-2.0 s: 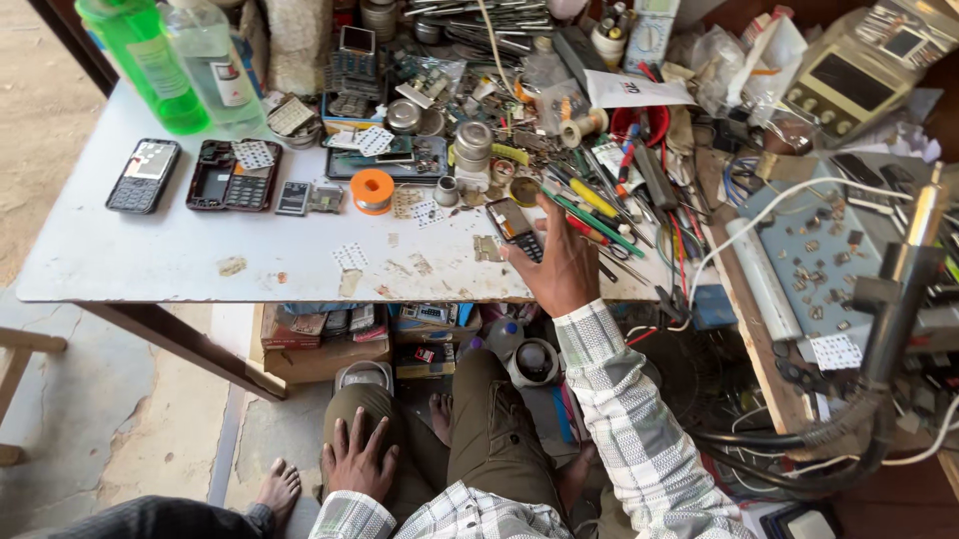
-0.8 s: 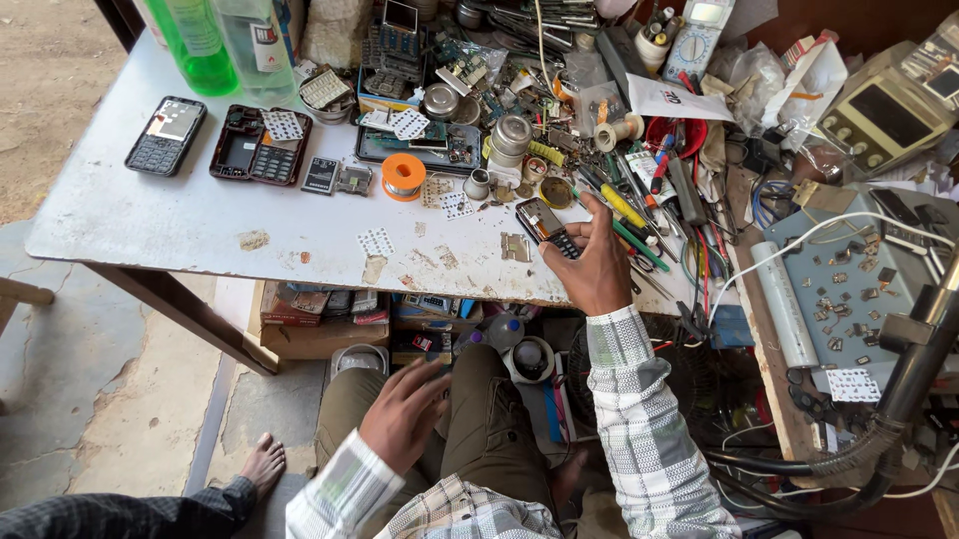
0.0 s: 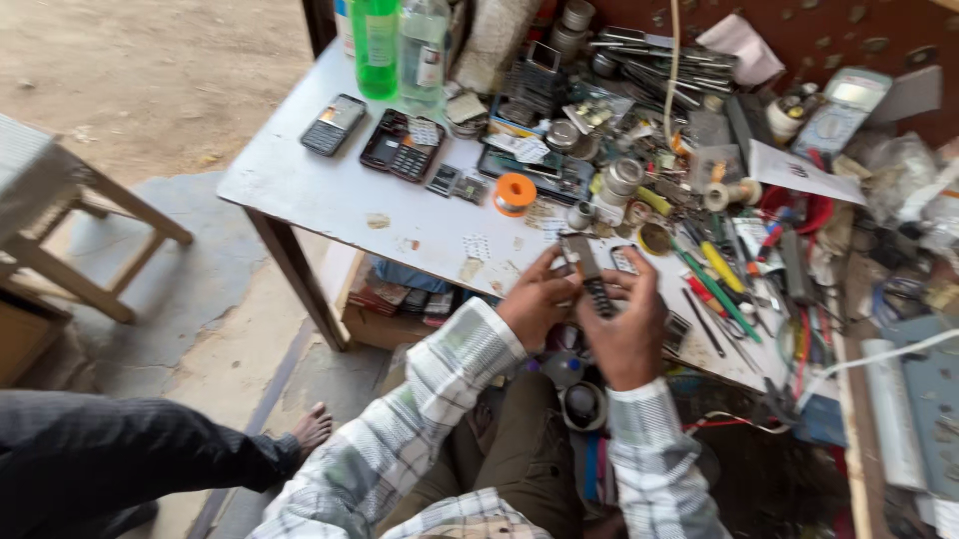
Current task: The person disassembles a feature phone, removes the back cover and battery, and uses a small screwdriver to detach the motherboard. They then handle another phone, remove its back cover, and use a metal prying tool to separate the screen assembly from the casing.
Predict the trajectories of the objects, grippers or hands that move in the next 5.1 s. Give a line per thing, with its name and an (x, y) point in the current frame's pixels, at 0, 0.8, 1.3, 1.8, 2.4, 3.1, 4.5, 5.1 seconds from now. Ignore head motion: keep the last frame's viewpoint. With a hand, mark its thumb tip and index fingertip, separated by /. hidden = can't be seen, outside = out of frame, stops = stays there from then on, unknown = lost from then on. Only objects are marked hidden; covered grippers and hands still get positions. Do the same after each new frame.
phone front casing with keypad: (587, 275) (572, 272) (567, 273) (549, 262) (541, 250) stops
metal-backed LCD screen with flex cable: (580, 258) hidden hidden (602, 254) (598, 264) stops
white keypad dome sheet: hidden hidden hidden (556, 246) (546, 233) (557, 238) (632, 266) (630, 263)
left hand: (592, 293)/(592, 243) (579, 294)/(578, 216) (568, 285)/(581, 217) (543, 270)/(548, 210) (541, 246)/(534, 202) (554, 255)/(560, 214) (545, 263)/(545, 212) (538, 254)/(538, 211)
right hand: (577, 290)/(627, 248) (577, 285)/(596, 225) (570, 281)/(589, 235) (602, 266)/(614, 234) (613, 272)/(623, 247) (563, 253)/(581, 222) (636, 260)/(642, 240) (562, 291)/(601, 246)

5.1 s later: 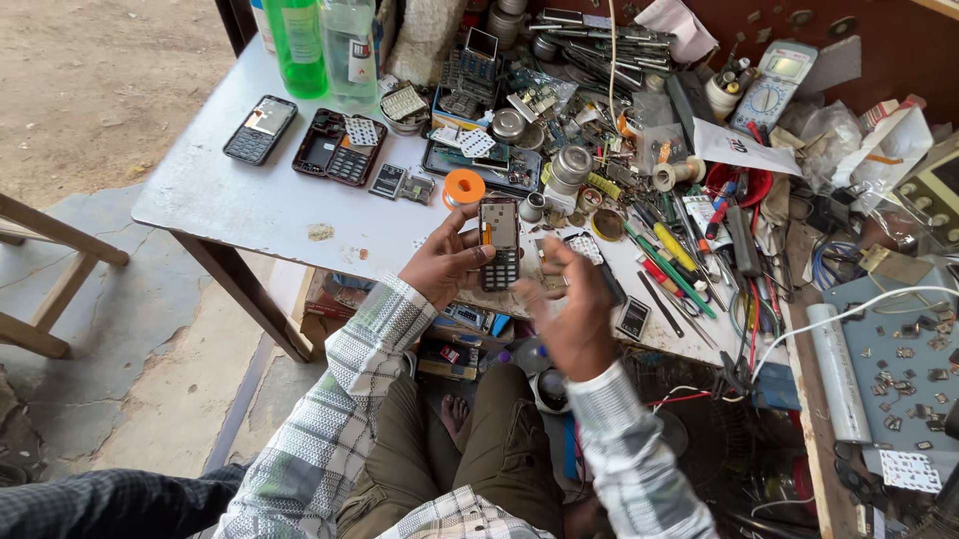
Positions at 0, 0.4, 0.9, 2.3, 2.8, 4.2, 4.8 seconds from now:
phone front casing with keypad: (499, 246) (496, 241) (494, 241) (508, 255) (538, 339) (553, 305) (558, 320)
left hand: (492, 249)/(489, 203) (492, 233)/(482, 193) (494, 233)/(482, 189) (514, 279)/(464, 200) (486, 324)/(516, 258) (521, 267)/(535, 249) (526, 291)/(528, 247)
right hand: (519, 284)/(553, 235) (487, 292)/(537, 235) (495, 293)/(539, 248) (506, 306)/(570, 271) (530, 394)/(582, 377) (581, 343)/(570, 319) (554, 369)/(597, 335)

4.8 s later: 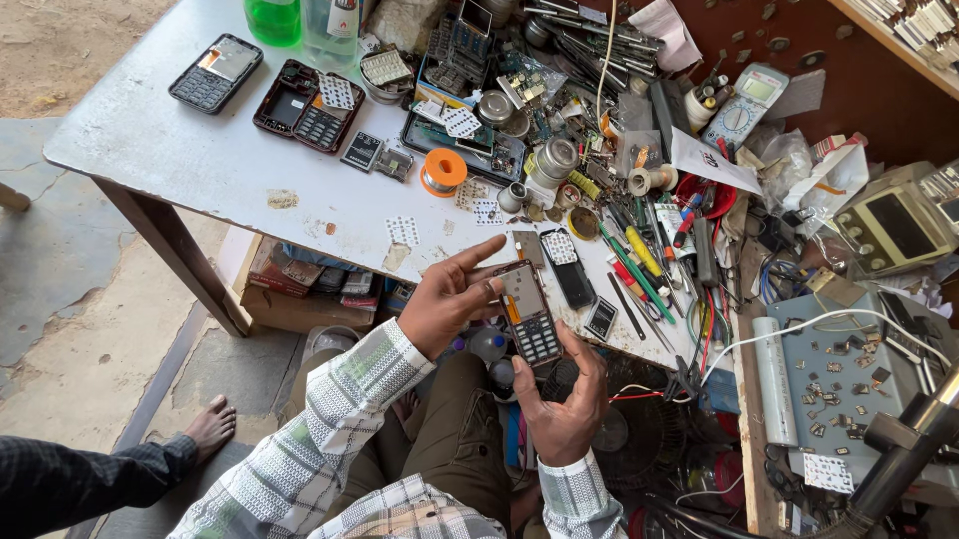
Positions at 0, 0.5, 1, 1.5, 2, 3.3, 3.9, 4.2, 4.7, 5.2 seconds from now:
phone front casing with keypad: (527, 314) (536, 314) (548, 314) (547, 302) (548, 296) (537, 318) (538, 324) (536, 321) (528, 312) (528, 314)
left hand: (498, 283)/(502, 238) (502, 283)/(522, 258) (513, 274)/(530, 261) (516, 273)/(527, 247) (522, 292)/(524, 241) (535, 326)/(519, 268) (533, 327)/(525, 277) (528, 324)/(523, 276) (521, 313)/(517, 271) (512, 303)/(508, 267)
right hand: (519, 363)/(566, 333) (556, 359)/(563, 329) (590, 345)/(552, 332) (592, 340)/(559, 329) (570, 346)/(567, 326) (555, 349)/(565, 343) (547, 340)/(554, 334) (545, 340)/(552, 333) (548, 346)/(555, 341) (549, 354)/(567, 337)

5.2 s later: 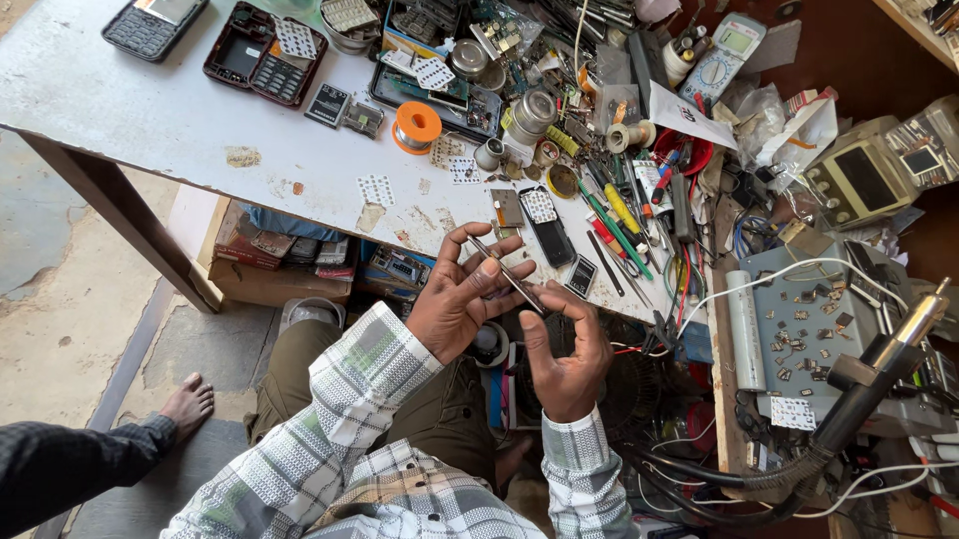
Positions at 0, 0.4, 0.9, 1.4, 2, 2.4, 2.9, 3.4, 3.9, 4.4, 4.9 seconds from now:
phone front casing with keypad: (506, 275) (507, 281) (515, 287) (519, 291) (519, 288) (522, 281) (518, 285) (510, 283) stops
left hand: (490, 265)/(485, 228) (494, 269)/(488, 233) (492, 271)/(497, 250) (484, 259)/(496, 253) (487, 259)/(503, 249) (491, 250)/(506, 243) (499, 275)/(497, 250) (488, 259)/(489, 261) (506, 290)/(518, 278) (508, 281)/(509, 276) (518, 294)/(521, 285)
right hand: (528, 314)/(545, 297) (538, 316)/(544, 310) (535, 316)/(548, 309) (532, 314)/(547, 306) (529, 301)/(537, 295) (533, 299)/(543, 291) (523, 303)/(535, 296) (518, 307)/(527, 301) (510, 308)/(526, 291) (531, 310)/(541, 308) (529, 313)/(545, 304)

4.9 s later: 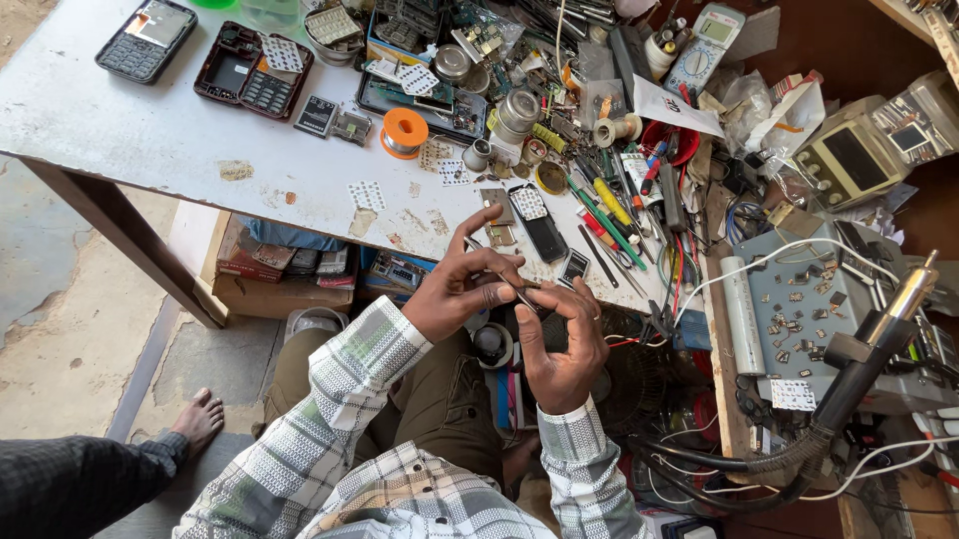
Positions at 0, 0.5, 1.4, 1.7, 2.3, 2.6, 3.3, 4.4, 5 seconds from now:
phone front casing with keypad: (503, 279) (505, 284) (519, 273) (519, 277) (518, 272) (518, 273) (528, 259) (535, 268) (537, 265)
left hand: (512, 292)/(514, 283) (518, 297)/(515, 292) (525, 287)/(528, 277) (524, 286)/(523, 281) (534, 285)/(533, 278) (536, 287)/(532, 281) (528, 263)/(507, 217) (538, 277)/(515, 246) (529, 262)/(512, 232)
right hand: (523, 309)/(538, 299) (526, 307)/(533, 302) (532, 309)/(547, 296) (524, 311)/(537, 297) (540, 298)/(549, 287) (541, 298)/(549, 290) (559, 291)/(575, 288) (574, 293)/(580, 293) (563, 291)/(584, 273)

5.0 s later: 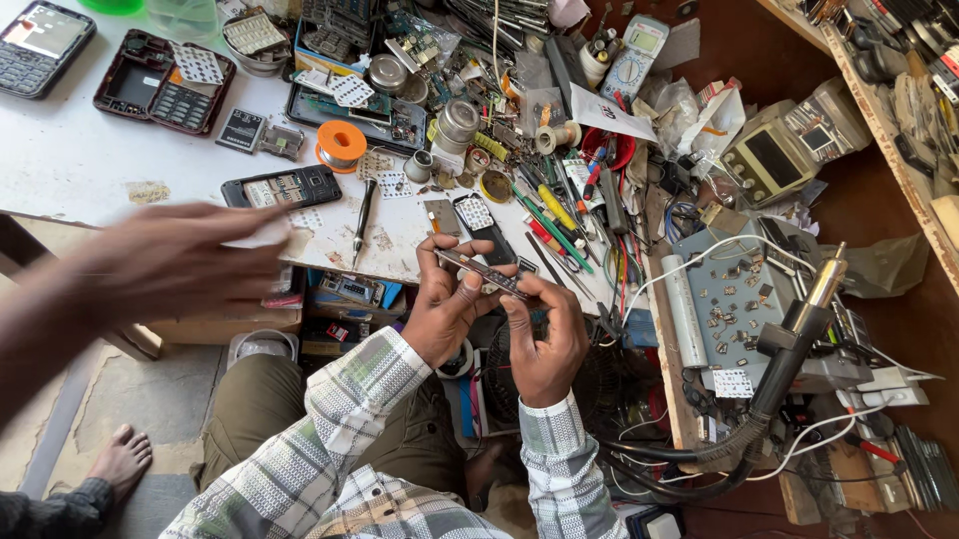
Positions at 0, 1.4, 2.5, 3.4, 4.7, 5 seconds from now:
phone front casing with keypad: (482, 274) (422, 264) (437, 267) (455, 287) (438, 331) (435, 349)
left hand: (475, 272)/(457, 242) (432, 271)/(388, 202) (379, 249)/(399, 208) (425, 281)/(419, 232) (438, 339)/(417, 260) (436, 357)/(438, 283)
right hand: (509, 299)/(529, 280) (470, 305)/(480, 282) (474, 307)/(467, 292) (478, 327)/(477, 306) (576, 285)/(583, 269) (576, 282)/(583, 269)

